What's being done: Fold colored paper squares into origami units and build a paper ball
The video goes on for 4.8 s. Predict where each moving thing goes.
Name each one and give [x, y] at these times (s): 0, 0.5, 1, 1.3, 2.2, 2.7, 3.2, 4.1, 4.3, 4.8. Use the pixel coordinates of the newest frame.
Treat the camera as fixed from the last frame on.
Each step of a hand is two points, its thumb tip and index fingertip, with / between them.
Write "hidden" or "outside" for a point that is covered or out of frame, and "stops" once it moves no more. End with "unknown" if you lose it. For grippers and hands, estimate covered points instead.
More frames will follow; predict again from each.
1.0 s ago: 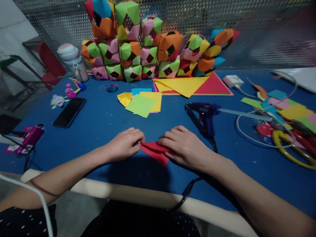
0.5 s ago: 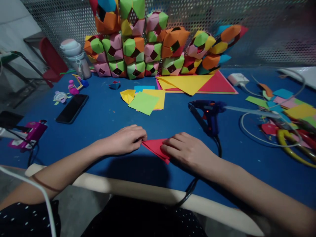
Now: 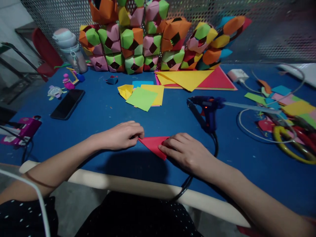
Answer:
red paper square: [156, 145] [157, 144] [157, 144] [158, 143] [160, 144] [160, 146] [162, 144] [163, 138] [161, 131] [159, 121]
left hand: [136, 138]/[141, 142] [136, 138]/[142, 142] [136, 138]/[142, 142] [136, 138]/[142, 142] [155, 146]/[156, 149] [150, 147]/[152, 147] [144, 142]/[140, 146] [157, 147]/[155, 139] [156, 139]/[152, 133] [150, 123]/[144, 121]
right hand: [168, 151]/[160, 148] [169, 150]/[161, 147] [172, 152]/[163, 150] [172, 153]/[163, 150] [166, 152]/[165, 153] [163, 153]/[156, 140] [175, 147]/[175, 136] [183, 130]/[176, 124] [176, 128]/[171, 129] [168, 121]/[164, 123]

